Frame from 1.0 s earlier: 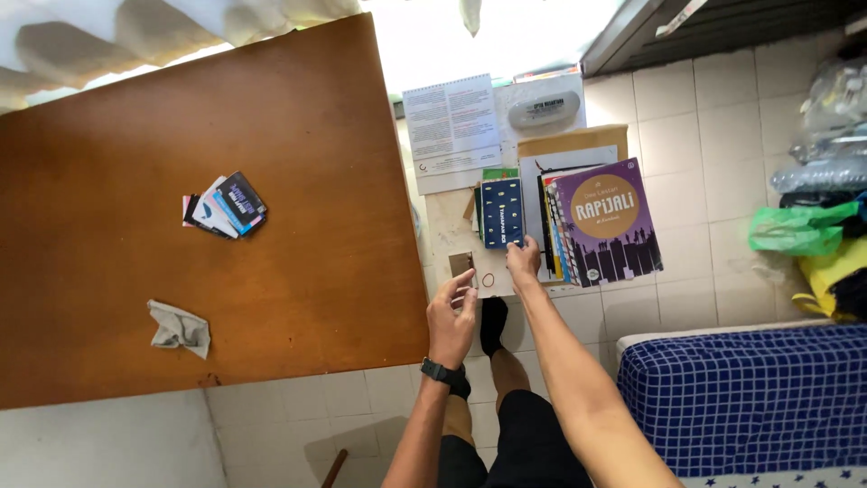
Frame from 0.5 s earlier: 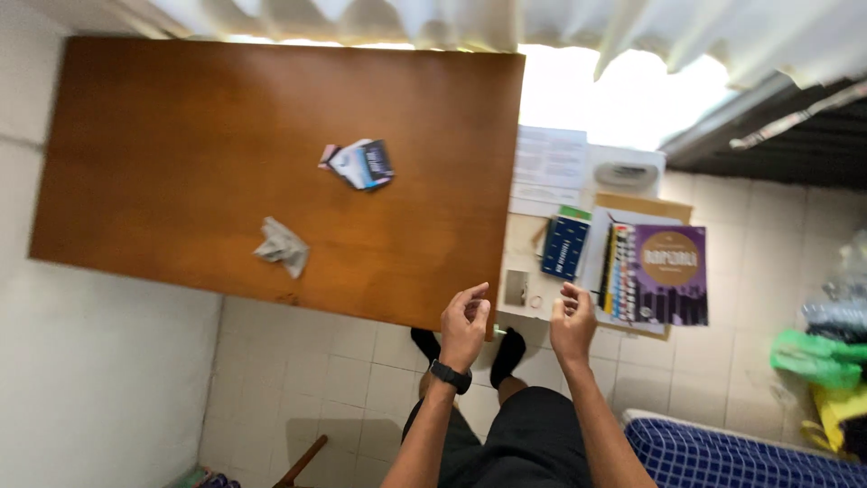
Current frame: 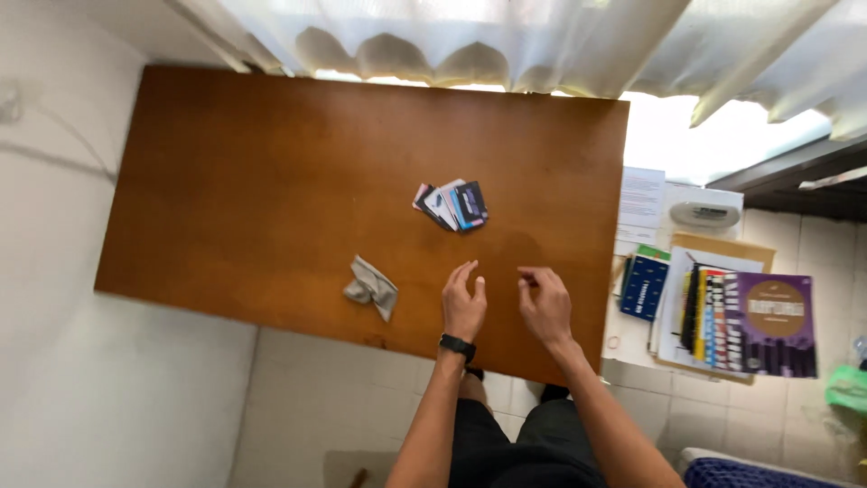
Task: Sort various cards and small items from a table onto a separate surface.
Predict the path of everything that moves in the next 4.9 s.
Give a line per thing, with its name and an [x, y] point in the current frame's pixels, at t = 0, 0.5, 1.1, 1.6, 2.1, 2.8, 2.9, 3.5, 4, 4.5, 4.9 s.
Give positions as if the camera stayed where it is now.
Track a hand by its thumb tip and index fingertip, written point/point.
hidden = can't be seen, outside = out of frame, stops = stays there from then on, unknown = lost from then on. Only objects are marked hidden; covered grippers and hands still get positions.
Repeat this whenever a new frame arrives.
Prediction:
stack of cards with dark purple top card: [469, 203] [471, 211] [479, 217] [516, 271] [643, 361] [621, 345] [619, 342] [633, 337] stops
stack of white, black and pink cards: [433, 202] [433, 202] [433, 202] [433, 202] [433, 202] [433, 202] [433, 202] [433, 202] [433, 202] [449, 206] [451, 210]
left hand: [479, 278]/[474, 263] [466, 250]/[451, 221] [464, 246]/[455, 218] [505, 254]/[506, 234] [642, 346]/[643, 329] [657, 374]/[658, 357] [656, 373]/[656, 356] [637, 374]/[636, 359] [497, 286]/[492, 271] [457, 240]/[435, 218] [457, 239]/[440, 212]
right hand: [523, 279]/[522, 269] [475, 224]/[491, 211] [479, 226]/[490, 228] [517, 280]/[528, 263] [650, 378]/[650, 368] [623, 355]/[628, 353] [621, 350]/[625, 348] [642, 364]/[649, 359] [570, 298]/[571, 289] [464, 214]/[472, 201] [456, 217]/[469, 213]

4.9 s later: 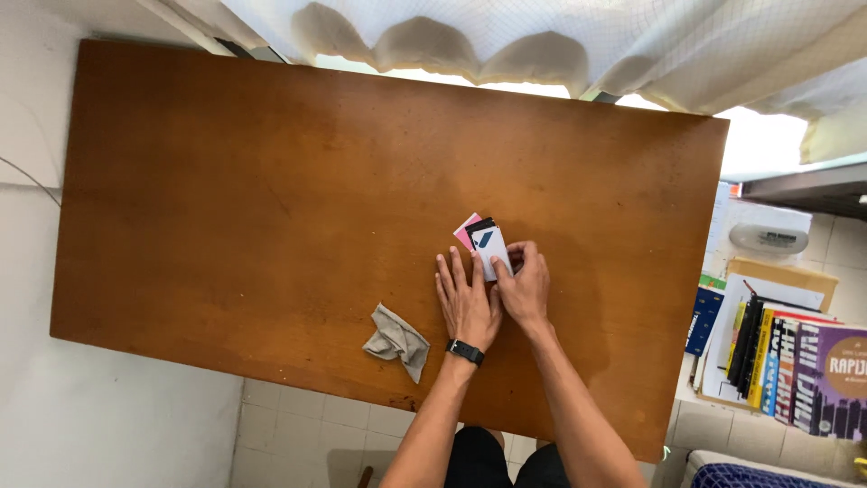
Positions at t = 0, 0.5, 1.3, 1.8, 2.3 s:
stack of white, black and pink cards: [488, 249] [538, 292] [745, 465] [667, 388] [657, 370]
left hand: [495, 287]/[474, 252] [510, 297]/[497, 270] [737, 487]/[738, 460] [731, 474]/[730, 450] [725, 469]/[722, 446]
right hand: [493, 257]/[508, 251] [542, 301]/[549, 294] [751, 475]/[754, 461] [670, 393]/[675, 391] [662, 374]/[667, 375]

